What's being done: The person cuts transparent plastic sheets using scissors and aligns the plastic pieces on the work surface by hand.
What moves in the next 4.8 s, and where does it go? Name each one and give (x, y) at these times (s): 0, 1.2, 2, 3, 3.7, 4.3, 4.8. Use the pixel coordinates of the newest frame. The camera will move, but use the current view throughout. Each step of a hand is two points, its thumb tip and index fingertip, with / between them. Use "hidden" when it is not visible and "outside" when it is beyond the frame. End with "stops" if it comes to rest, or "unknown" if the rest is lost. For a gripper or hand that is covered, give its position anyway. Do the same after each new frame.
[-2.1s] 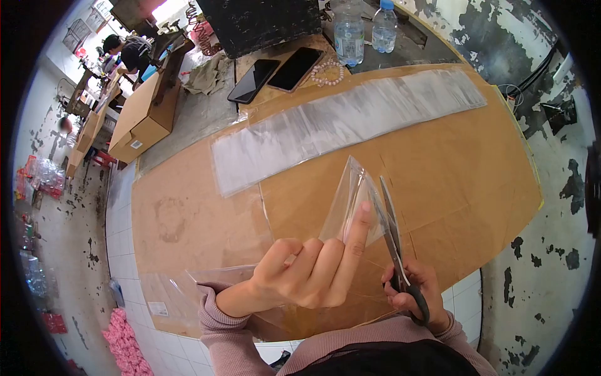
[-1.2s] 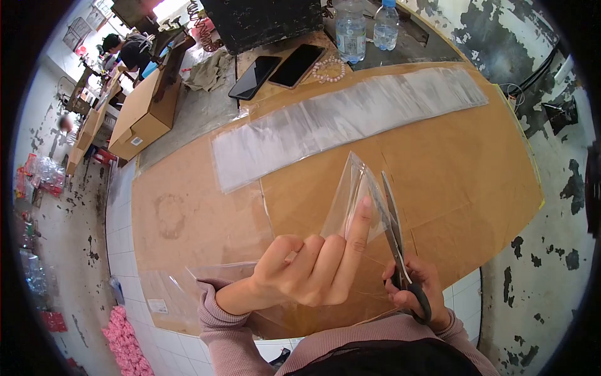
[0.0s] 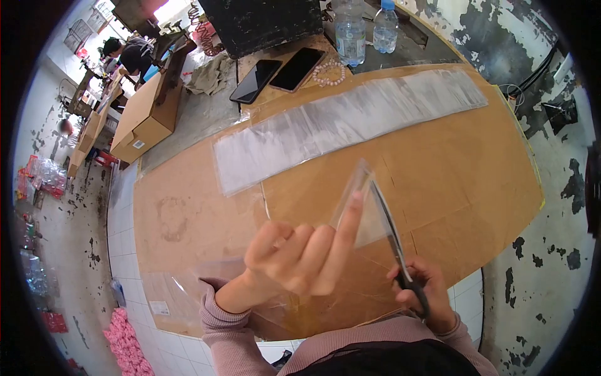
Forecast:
black-handled scissors: (402, 265) (472, 208) (472, 208) (472, 208) (472, 208) (472, 208) (464, 226)
long transparent plastic sheet: (291, 258) (312, 274) (329, 268) (288, 252) (278, 271) (266, 279) (228, 292)
left hand: (313, 222)/(348, 195) (358, 219)/(352, 216) (365, 211)/(357, 223) (411, 223)/(400, 220) (377, 299)/(373, 291) (352, 296)/(350, 291) (304, 312)/(296, 296)
right hand: (389, 300)/(393, 273) (394, 190)/(407, 200) (436, 250)/(450, 218) (405, 239)/(411, 239) (407, 263)/(403, 277) (439, 263)/(437, 254) (460, 256)/(461, 217)

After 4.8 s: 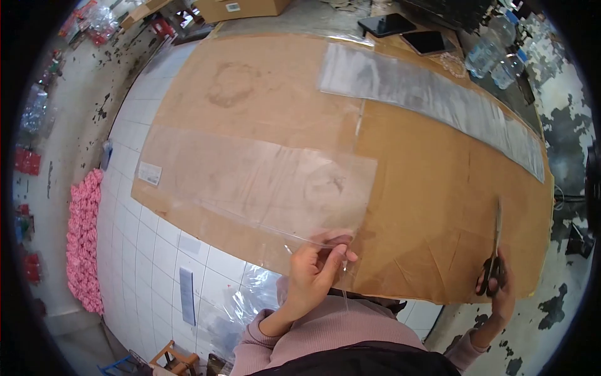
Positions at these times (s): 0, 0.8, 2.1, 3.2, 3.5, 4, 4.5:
black-handled scissors: (494, 256) (393, 232) (362, 230) (441, 225) (490, 228) stops
long transparent plastic sheet: (263, 186) (242, 171) (241, 176) (239, 169) (265, 171) (274, 201) (318, 179)
left hand: (338, 253)/(341, 230) (316, 220)/(310, 203) (329, 236)/(323, 230) (330, 230)/(330, 216) (358, 236)/(367, 235) (411, 290)/(414, 285) (221, 232)/(231, 225)
right hand: (483, 278)/(496, 247) (398, 262)/(391, 244) (375, 262)/(370, 239) (450, 259)/(445, 221) (490, 255)/(499, 228) (426, 244)/(430, 232) (522, 222)/(525, 216)

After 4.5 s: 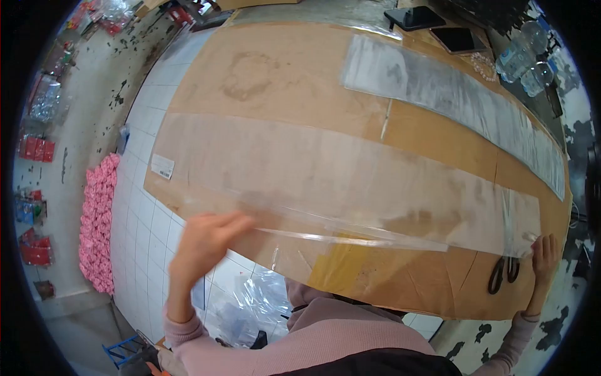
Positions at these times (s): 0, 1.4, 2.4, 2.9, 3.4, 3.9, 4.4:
black-handled scissors: (508, 249) (508, 249) (506, 255) (500, 275) (510, 312) (436, 264) (347, 256)
long transparent plastic sheet: (338, 183) (331, 182) (312, 175) (318, 172) (311, 171) (294, 172) (287, 176)
left hand: (232, 235)/(244, 228) (317, 251)/(304, 227) (322, 241)/(318, 226) (320, 238)/(319, 227) (322, 240)/(320, 228) (322, 241)/(318, 230) (323, 245)/(318, 240)
right hand: (538, 243)/(542, 237) (536, 262)/(540, 249) (506, 274)/(517, 249) (492, 298)/(510, 266) (495, 320)/(503, 296) (462, 298)/(461, 270) (391, 283)/(396, 267)

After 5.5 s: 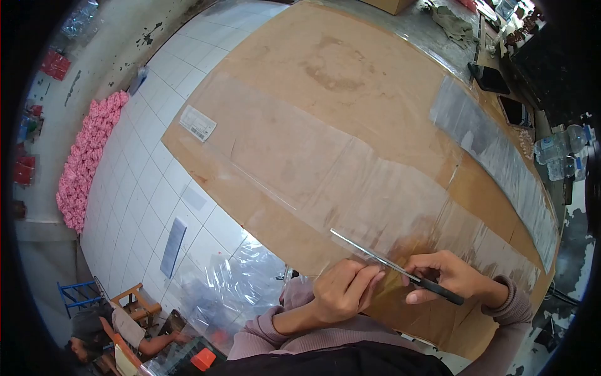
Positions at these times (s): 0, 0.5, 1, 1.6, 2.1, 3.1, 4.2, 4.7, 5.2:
black-handled scissors: (404, 271) (404, 270) (408, 268) (402, 269) (384, 257) (386, 260) (437, 338) (432, 332) (431, 326)
long transparent plastic sheet: (352, 188) (353, 188) (358, 184) (345, 183) (337, 183) (333, 182) (441, 255) (432, 257) (430, 252)
left hand: (375, 270)/(375, 269) (377, 270)/(376, 267) (322, 230)/(320, 218) (325, 238)/(328, 230) (328, 239)/(330, 236) (320, 239)/(322, 233) (436, 306)/(458, 304) (430, 311)/(456, 310) (427, 308)/(455, 307)
right hand: (407, 301)/(411, 288) (408, 302)/(413, 286) (411, 298)/(416, 283) (402, 296)/(409, 286) (381, 285)/(390, 275) (384, 294)/(394, 273) (428, 363)/(420, 349) (408, 354)/(417, 334) (409, 349)/(415, 330)

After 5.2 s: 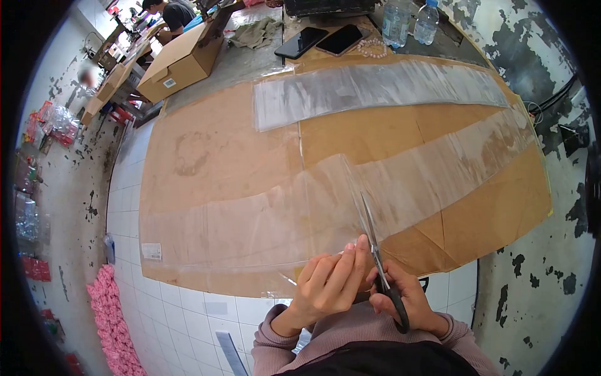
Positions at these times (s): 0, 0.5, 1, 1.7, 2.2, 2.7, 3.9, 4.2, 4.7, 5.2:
black-handled scissors: (379, 268) (383, 268) (380, 264) (373, 262) (365, 247) (362, 247) (354, 245) (335, 251) (349, 256) (349, 256)
long transparent plastic sheet: (272, 226) (273, 222) (268, 221) (258, 222) (262, 230) (260, 227) (253, 233) (236, 225) (228, 224) (227, 231)
left hand: (346, 259)/(364, 241) (346, 257)/(367, 235) (346, 249)/(362, 232) (321, 164)/(314, 167) (325, 184)/(321, 189) (315, 174)/(315, 187) (318, 191)/(318, 202) (275, 162)/(283, 177) (270, 152)/(273, 167) (324, 174)/(313, 183)
right hand: (367, 301)/(371, 281) (369, 296)/(372, 280) (365, 290)/(370, 280) (361, 291)/(365, 275) (348, 280)/(348, 251) (346, 281)/(349, 253) (336, 270)/(341, 248) (339, 279)/(344, 255) (375, 228)/(362, 168) (414, 185)/(409, 139)

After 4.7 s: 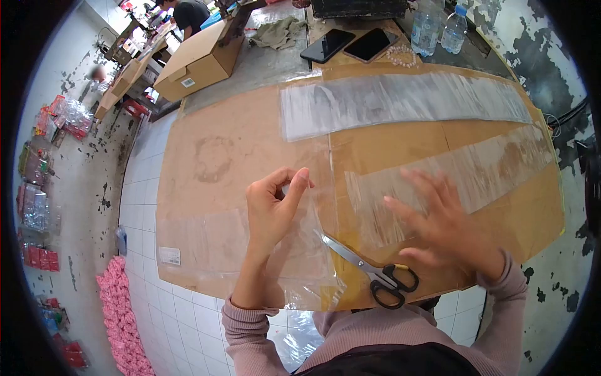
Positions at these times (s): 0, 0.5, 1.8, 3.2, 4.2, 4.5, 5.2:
black-handled scissors: (371, 270) (371, 270) (371, 270) (470, 245) (425, 235) (425, 237) (495, 208)
long transparent plastic sheet: (258, 244) (255, 248) (287, 210) (295, 174) (307, 182) (309, 182) (313, 187)
cut transparent plastic strip: (458, 180) (469, 191) (417, 95) stops
left hand: (304, 171)/(306, 185) (358, 195)/(345, 201) (398, 118)/(372, 88) (355, 113)/(350, 111) (381, 120)/(386, 141) (384, 123)/(385, 137) (402, 140)/(394, 137)
right hand: (404, 251)/(398, 194) (441, 206)/(439, 158) (404, 203)/(396, 192) (477, 276)/(476, 241) (411, 269)/(418, 249) (409, 265)/(416, 247) (483, 219)/(496, 213)

